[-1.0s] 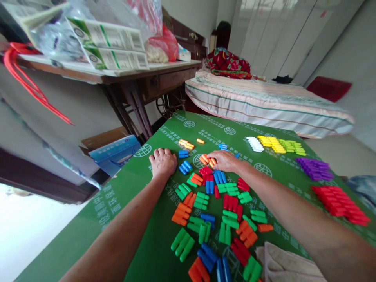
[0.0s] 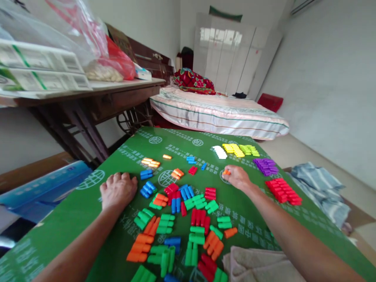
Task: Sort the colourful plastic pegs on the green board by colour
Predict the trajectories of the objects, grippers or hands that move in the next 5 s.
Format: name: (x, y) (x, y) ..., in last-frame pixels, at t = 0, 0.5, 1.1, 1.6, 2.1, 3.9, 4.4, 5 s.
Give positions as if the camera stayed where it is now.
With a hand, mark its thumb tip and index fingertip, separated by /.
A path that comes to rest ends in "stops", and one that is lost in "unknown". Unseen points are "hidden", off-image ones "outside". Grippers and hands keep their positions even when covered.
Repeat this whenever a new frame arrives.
orange peg pair: (227, 172) (230, 178) (235, 185) (235, 185) (235, 185) (249, 168) (251, 171) (248, 169)
orange peg pair: (177, 174) (177, 174) (188, 172) (245, 164) stops
dark orange peg pair: (160, 201) (160, 201) (160, 201) (160, 201) (160, 201) (160, 201) (160, 201) (189, 188)
right hand: (223, 176)/(223, 175) (213, 180)/(215, 180) (191, 174)/(189, 172) (243, 164)/(250, 156) (243, 161)/(249, 155) (247, 169)/(254, 160) (248, 169)/(255, 163) (164, 208)/(158, 213)

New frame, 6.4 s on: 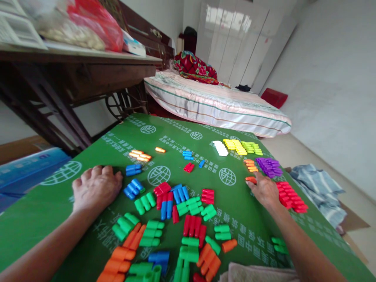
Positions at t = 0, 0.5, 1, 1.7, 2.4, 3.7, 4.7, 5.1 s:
dark orange peg pair: (251, 180) (257, 175) (257, 175) (258, 178) stops
block of three orange pegs: (117, 266) (117, 266) (117, 266) (117, 266) hidden (239, 167) (243, 164) (243, 165)
right hand: (249, 181)/(253, 173) (255, 176)/(263, 165) (255, 174)/(264, 164) (228, 186)/(227, 179) outside (242, 171)/(232, 159) (246, 168)/(236, 153) (247, 168)/(236, 154)

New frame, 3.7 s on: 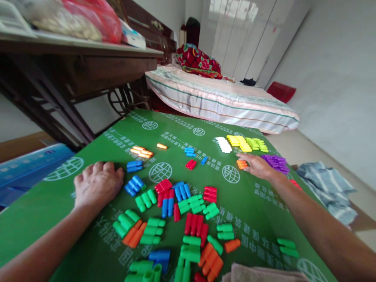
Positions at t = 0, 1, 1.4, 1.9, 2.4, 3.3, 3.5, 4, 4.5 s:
light orange peg pair: (146, 154) (146, 154) (146, 154) (146, 154) (144, 161) (244, 171) (247, 174) (250, 171) (249, 168)
right hand: (245, 168)/(236, 155) (250, 165)/(240, 150) (250, 165)/(240, 150) (182, 166)/(174, 161) (147, 162)/(143, 163) (247, 174)/(238, 171) (252, 176)/(243, 175) (249, 174)/(250, 175) (249, 170)/(250, 169)

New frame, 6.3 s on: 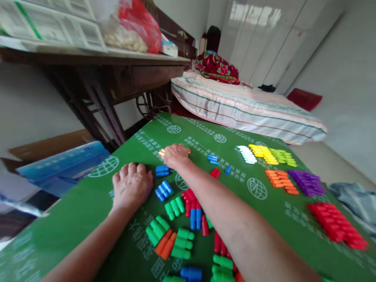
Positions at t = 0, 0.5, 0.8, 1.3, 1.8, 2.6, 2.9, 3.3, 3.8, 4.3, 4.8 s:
light orange peg pair: (162, 153) (182, 157) (187, 164) (240, 194) (241, 190) stops
single light orange peg: (189, 151) (211, 168) (225, 180) (253, 201) (261, 197) (275, 191) (280, 190) (281, 188) (281, 185) stops
left hand: (152, 172)/(145, 171) (155, 167)/(146, 169) (155, 166)/(146, 168) (155, 168)/(146, 168) (156, 167)/(146, 167) stops
right hand: (162, 158)/(167, 155) (187, 162)/(183, 160) (197, 165)/(191, 166) (247, 198)/(240, 194) (269, 196)/(252, 186) (277, 193)/(275, 196) (278, 191)/(279, 191) (279, 191)/(280, 193) (279, 187)/(282, 192) (278, 186)/(282, 190) (282, 185)/(283, 188)

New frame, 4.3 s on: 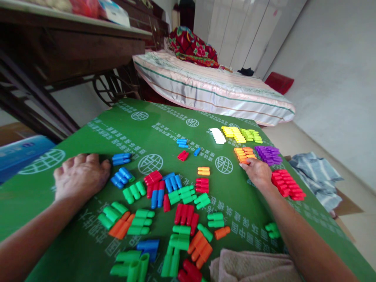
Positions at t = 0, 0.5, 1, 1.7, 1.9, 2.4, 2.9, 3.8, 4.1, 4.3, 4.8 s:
light orange peg pair: (204, 171) (204, 171) (204, 171) (204, 171) (204, 171) (204, 171) (204, 171) (204, 171) (199, 169) (215, 165) (247, 170)
single orange peg: (222, 233) (222, 233) (222, 233) (223, 233) (222, 234) (241, 183) (244, 173) hidden hidden hidden (222, 169)
right hand: (242, 163)/(245, 167) (244, 163)/(246, 165) (259, 170)/(257, 170) (227, 241)/(224, 246) (226, 239)/(226, 245) (244, 186)/(243, 188) (246, 174)/(245, 175) (212, 172)/(210, 170) (203, 173)/(200, 174) (215, 170)/(216, 168) (245, 172)/(248, 171)

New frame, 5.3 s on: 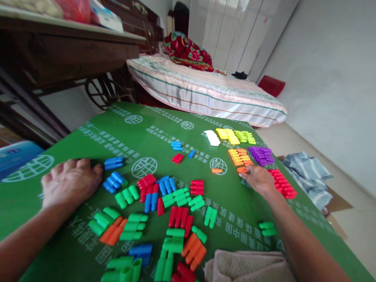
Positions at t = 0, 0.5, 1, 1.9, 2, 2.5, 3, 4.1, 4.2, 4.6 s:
single orange peg: (217, 171) (217, 171) (217, 171) (213, 171) (213, 171) (221, 177) (222, 176) (243, 152) stops
right hand: (241, 173)/(246, 174) (240, 172)/(245, 174) (239, 171)/(244, 173) (216, 172)/(213, 173) (214, 172)/(212, 174) (221, 181)/(222, 180) (220, 182)/(222, 181) (241, 154)/(248, 158) stops

